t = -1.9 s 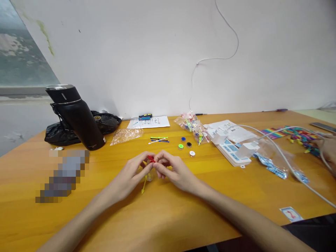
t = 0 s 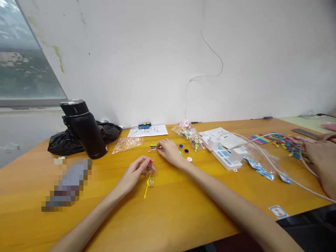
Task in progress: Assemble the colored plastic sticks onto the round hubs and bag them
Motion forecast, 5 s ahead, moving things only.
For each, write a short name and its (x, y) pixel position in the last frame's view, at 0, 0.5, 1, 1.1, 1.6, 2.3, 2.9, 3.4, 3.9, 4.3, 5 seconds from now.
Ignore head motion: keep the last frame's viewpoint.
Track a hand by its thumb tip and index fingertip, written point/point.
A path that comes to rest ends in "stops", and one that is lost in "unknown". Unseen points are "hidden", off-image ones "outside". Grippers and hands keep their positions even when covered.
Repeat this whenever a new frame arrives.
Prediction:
red round hub: (150, 162) (152, 163) (178, 142) (181, 139) (191, 148) stops
yellow plastic arrow stick: (148, 185) (148, 185) (148, 185) (148, 185) (151, 188) (154, 163) (152, 166) (152, 167) (155, 177) (158, 177) (157, 166)
yellow round hub: (151, 183) (151, 183) (151, 183) (151, 183) (153, 175) (154, 164) (153, 169) (154, 171) (158, 179) (158, 177) (154, 169)
left hand: (150, 159)/(152, 165) (151, 162)/(152, 164) (151, 165)/(152, 166) (153, 168)/(154, 170) (159, 185)/(157, 180) (154, 165)/(154, 162) (158, 169)/(157, 172) (158, 171)/(158, 174) (163, 181)/(160, 184) (162, 179)/(162, 181) (158, 170)/(159, 172)
right hand: (159, 150)/(157, 150) (154, 166)/(150, 162) (176, 145)/(177, 142) (181, 142)/(182, 139) (194, 148)/(192, 146) (167, 158)/(164, 156) (157, 176)/(156, 172) (158, 175)/(151, 167) (160, 182)/(156, 180) (161, 181)/(159, 179) (162, 169)/(159, 170)

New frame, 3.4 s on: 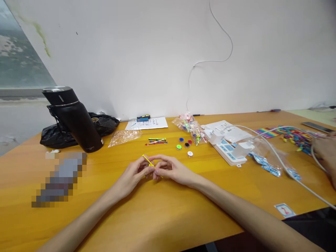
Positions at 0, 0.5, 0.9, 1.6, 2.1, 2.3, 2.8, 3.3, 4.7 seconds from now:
yellow plastic arrow stick: (149, 162) (152, 173) (154, 173) (154, 162) (164, 143) (163, 143) (154, 141) stops
yellow round hub: (151, 166) (155, 175) (154, 173) (151, 164) (153, 166) (153, 168) (152, 160) (154, 160) hidden
left hand: (155, 166)/(155, 169) (160, 177)/(157, 180) (159, 175)/(159, 176) (154, 166)/(157, 167) (155, 167)/(157, 167) (157, 169)/(158, 169) (153, 163)/(154, 160) (152, 162)/(156, 170) (150, 158)/(154, 167)
right hand: (155, 171)/(148, 162) (157, 179)/(153, 176) (158, 177)/(157, 175) (160, 165)/(157, 166) (169, 145)/(168, 144) (167, 145)/(166, 144) (157, 139)/(156, 139) (152, 167)/(149, 163) (193, 147)/(191, 147)

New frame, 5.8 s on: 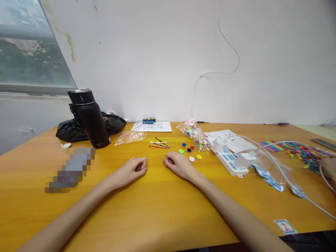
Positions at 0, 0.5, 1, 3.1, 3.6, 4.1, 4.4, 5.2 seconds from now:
black smartphone: (71, 170) (71, 170) hidden hidden hidden (78, 182) (75, 177) (75, 172)
left hand: (147, 168)/(142, 171) (67, 191)/(59, 184) unknown

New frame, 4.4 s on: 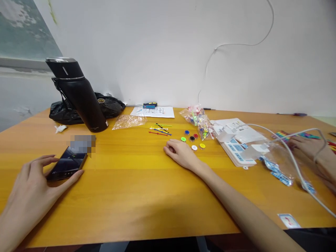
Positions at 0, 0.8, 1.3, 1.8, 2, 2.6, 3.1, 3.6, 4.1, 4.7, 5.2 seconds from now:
green round hub: (183, 139) (183, 139) (183, 139) (183, 139) (183, 139) (179, 140) (155, 153) (154, 153) (152, 150) (147, 144) (148, 145)
green plastic arrow stick: (163, 126) (163, 126) (163, 126) (163, 126) (163, 126) (163, 126) (163, 126) (163, 126) (165, 129) (168, 134) (169, 139)
left hand: (78, 168)/(58, 159) (124, 161)/(122, 155) (149, 151)/(145, 156) (148, 151)/(144, 155) (148, 152)/(144, 156) (147, 152)/(144, 156) (154, 159)/(156, 154) (155, 156)/(154, 154) (154, 152)/(152, 151) (152, 146)/(145, 143) (152, 148)/(145, 144)
right hand: (166, 148)/(172, 152) (166, 147)/(171, 153) (166, 149)/(171, 153) (166, 148)/(171, 153) (166, 148)/(170, 153) (178, 142)/(176, 142) (159, 157)/(158, 155) (165, 148)/(161, 149) (167, 125)/(165, 125) (167, 133)/(167, 135) (167, 140)/(171, 139)

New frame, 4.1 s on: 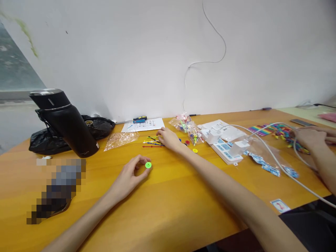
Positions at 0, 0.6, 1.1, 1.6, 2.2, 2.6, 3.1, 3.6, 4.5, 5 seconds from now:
green round hub: (148, 165) (142, 160) (144, 161) (148, 160) (149, 163) (149, 162) (149, 161) (150, 162) (151, 164) (152, 164)
green plastic arrow stick: (158, 141) (161, 146) (163, 151) (154, 159) (147, 162) (147, 160) (147, 159) (148, 160) stops
left hand: (151, 167)/(148, 166) (147, 161)/(140, 160) (148, 163)/(140, 160) (150, 164)/(148, 158) (151, 166)/(151, 161) (151, 165)/(151, 161) (150, 165)/(149, 161) (151, 166)/(150, 161) (151, 166)/(151, 164) (151, 166)/(151, 164)
right hand: (159, 137)/(157, 137) (160, 146)/(160, 147) (162, 152)/(165, 150) (154, 161)/(155, 159) (150, 165)/(152, 163) (151, 164)/(152, 164) (150, 164)/(152, 164) (150, 165)/(151, 159) (151, 168)/(149, 165) (151, 169)/(149, 167)

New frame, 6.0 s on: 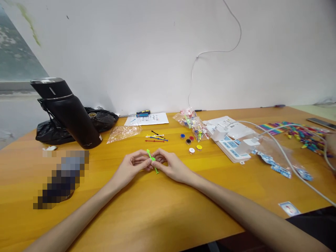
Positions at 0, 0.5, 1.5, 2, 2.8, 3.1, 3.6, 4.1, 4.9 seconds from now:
green round hub: (153, 160) (153, 162) (153, 158) (125, 147) (117, 150) stops
green plastic arrow stick: (152, 160) (153, 163) (156, 155) (128, 147) (118, 147) (118, 147) (116, 151) stops
white round hub: (192, 150) (192, 150) (192, 150) (192, 150) (192, 150) (192, 150) (192, 150) (178, 154) (152, 163)
left hand: (153, 160)/(152, 160) (154, 161)/(153, 162) (156, 167)/(155, 159) (128, 148)/(125, 147) (123, 148)/(117, 151) (123, 148)/(117, 150) (146, 164)/(143, 168) (146, 164)/(143, 168) (153, 165)/(152, 166)
right hand: (151, 164)/(151, 161) (150, 166)/(154, 165) (152, 162)/(152, 157) (153, 160)/(151, 156) (154, 158)/(151, 162) (154, 159)/(152, 162) (156, 161)/(154, 166) (179, 145)/(176, 145) (157, 160)/(156, 160)

